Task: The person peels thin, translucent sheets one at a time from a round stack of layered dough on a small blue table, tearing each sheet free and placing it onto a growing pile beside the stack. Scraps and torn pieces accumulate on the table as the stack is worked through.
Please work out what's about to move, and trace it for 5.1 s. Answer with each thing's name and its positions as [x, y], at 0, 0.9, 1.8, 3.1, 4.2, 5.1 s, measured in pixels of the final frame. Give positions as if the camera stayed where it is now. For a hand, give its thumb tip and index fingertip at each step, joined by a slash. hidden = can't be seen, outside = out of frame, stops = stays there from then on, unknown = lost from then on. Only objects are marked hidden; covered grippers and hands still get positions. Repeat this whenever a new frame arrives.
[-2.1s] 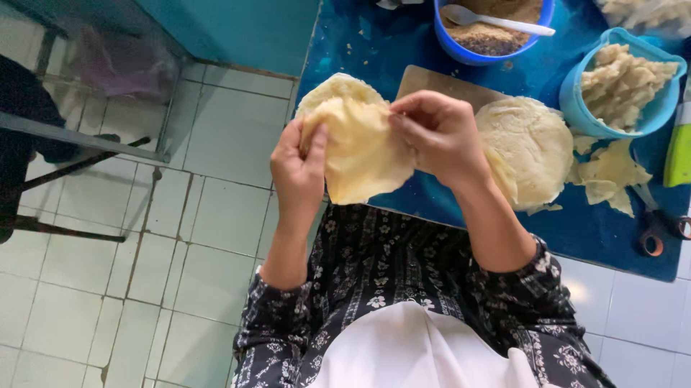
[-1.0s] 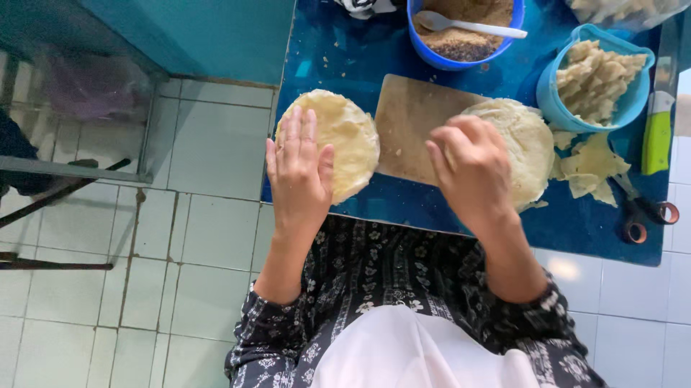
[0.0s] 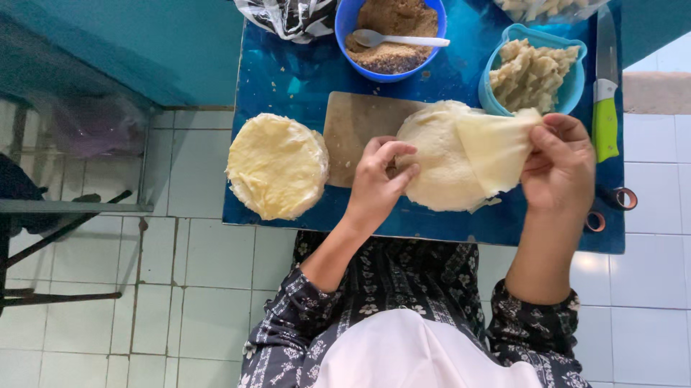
thin round dough sheet: [494, 149] [350, 174] [308, 207] [292, 158] [276, 167] [276, 167]
thin round dough sheet: hidden hidden [427, 151] [427, 151] [523, 156] [403, 179]
left hand: [418, 167]/[414, 150] [340, 197]/[335, 177] [285, 209]/[269, 199] [311, 171]/[297, 139] [430, 206]/[438, 172] [395, 185]/[410, 148]
right hand: [540, 130]/[555, 119] [375, 170]/[359, 142] [346, 200]/[333, 178] [357, 145]/[366, 140] [597, 131]/[585, 123] [405, 202]/[412, 190]

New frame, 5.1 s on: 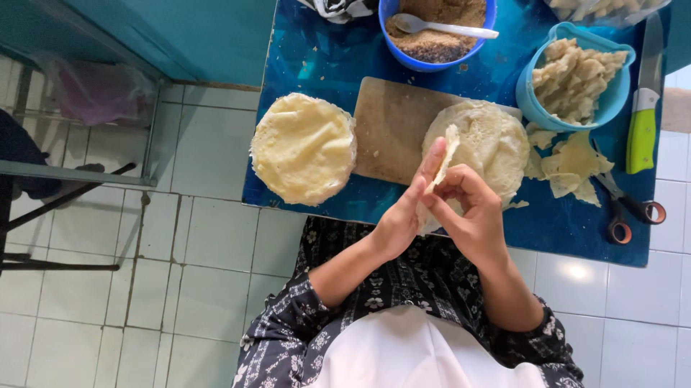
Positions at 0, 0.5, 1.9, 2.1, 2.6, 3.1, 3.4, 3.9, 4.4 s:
thin round dough sheet: [441, 172] [426, 191] [417, 203] [424, 201] [423, 205] [441, 213] [440, 217] [434, 180] [450, 186]
left hand: [423, 178]/[439, 142] [394, 189]/[408, 179] [392, 198]/[397, 194] [423, 216]/[412, 184] [392, 189]/[408, 184] [413, 204]/[422, 186] [429, 201]/[430, 188] [430, 197]/[415, 171] [406, 180]/[407, 182]
right hand: [428, 196]/[437, 185] [405, 225]/[406, 211] [437, 206]/[442, 200] [420, 214]/[426, 210] [452, 201]/[452, 193] [457, 203]/[465, 191] [456, 202]/[460, 192] [457, 196]/[464, 178] [506, 178]/[497, 164]

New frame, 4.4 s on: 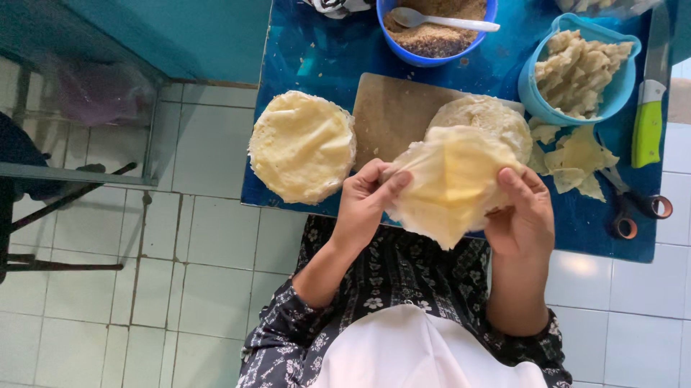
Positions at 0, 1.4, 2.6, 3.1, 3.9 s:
thin round dough sheet: [451, 183] [445, 195] [394, 181] [451, 200] [426, 203]
left hand: [406, 177]/[408, 179] [443, 201]/[429, 186] [394, 174]/[404, 167] [429, 178]/[426, 147] [404, 200]/[410, 186]
right hand: [508, 174]/[499, 159] [458, 209]/[461, 185] [450, 191]/[478, 149] [493, 173]/[464, 162] [468, 195]/[453, 193]

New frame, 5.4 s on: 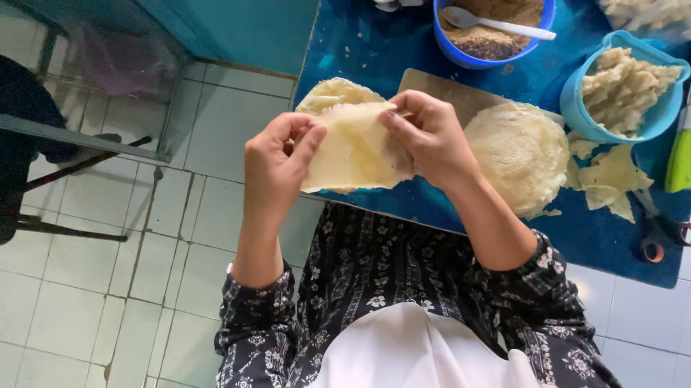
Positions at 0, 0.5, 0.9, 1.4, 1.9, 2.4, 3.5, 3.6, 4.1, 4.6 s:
thin round dough sheet: [354, 148] [346, 138] [341, 135] [341, 135] [341, 135] [341, 135] hidden hidden hidden hidden
thin round dough sheet: [516, 156] [516, 156] [516, 156] [509, 159] [511, 160] outside [342, 139] [342, 138] [345, 130] [345, 130]
left hand: [319, 129]/[317, 127] [321, 103]/[309, 93] [316, 139]/[308, 125] [492, 179]/[484, 149] [472, 172]/[469, 149] [461, 157]/[460, 131] [309, 107]/[307, 106] [311, 110]/[307, 108] [290, 107]/[281, 93] [439, 173]/[441, 165]
right hand: [388, 115]/[387, 119] [378, 104]/[385, 101] [468, 187]/[483, 174] [511, 173]/[502, 171] [555, 151]/[543, 152] outside [366, 100]/[370, 95] [370, 97]/[374, 94] [401, 110]/[405, 107] [491, 172]/[492, 168]

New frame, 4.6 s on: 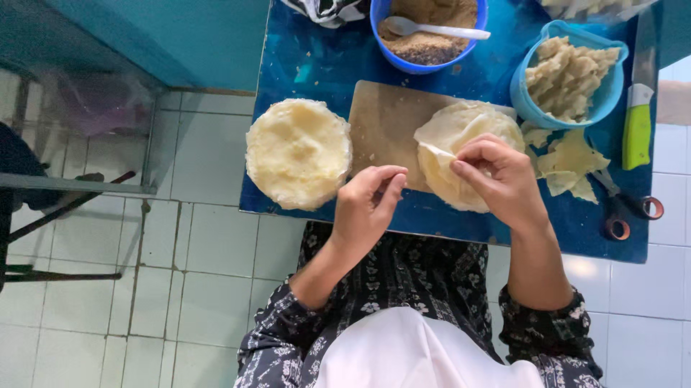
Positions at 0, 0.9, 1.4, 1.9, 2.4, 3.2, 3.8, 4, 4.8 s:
thin round dough sheet: [464, 151] [379, 171] [303, 153] [299, 153] [299, 153] [299, 153] hidden hidden hidden
thin round dough sheet: hidden [474, 148] [474, 148] [474, 148] [467, 152] [601, 132] [296, 151] stops
left hand: [403, 177]/[404, 169] [346, 177]/[339, 165] [271, 137]/[265, 131] [247, 148]/[230, 130] [423, 173]/[425, 161] [445, 176]/[444, 145] [263, 133]/[257, 123] [266, 127]/[260, 120] [330, 179]/[321, 166]
right hand: [455, 169]/[457, 164] [414, 155]/[405, 139] [324, 119]/[329, 113] [390, 130]/[396, 128] [462, 170]/[461, 170] [673, 121]/[641, 105] [335, 124]/[330, 114] [333, 138]/[330, 118] [432, 174]/[445, 160]

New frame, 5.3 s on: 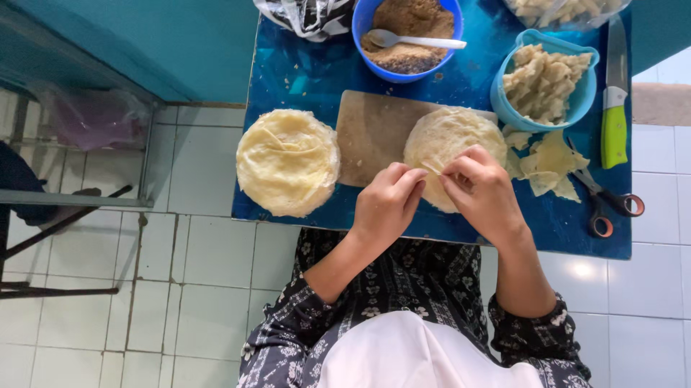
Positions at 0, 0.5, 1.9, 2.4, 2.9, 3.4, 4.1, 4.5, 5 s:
thin round dough sheet: [453, 154] [517, 134] [277, 193] [289, 158] stops
layered bunch of dough sheets: hidden [448, 157] [448, 157] [448, 157] [448, 157] [451, 151] [471, 149] [616, 107] [415, 152]
left hand: [423, 183]/[424, 173] [420, 189]/[423, 177] [234, 166]/[233, 160] [259, 127]/[256, 122] [238, 133]/[216, 113] [408, 173]/[406, 166] [445, 197]/[449, 170] [445, 203]/[450, 168] [374, 151]/[412, 134]
right hand: [443, 181]/[449, 176] [580, 106]/[578, 105] [312, 151]/[312, 153] [324, 125]/[326, 125] [388, 139]/[394, 132] [448, 171]/[450, 167] [503, 140]/[497, 138] outside/[685, 94] [412, 175]/[410, 154]

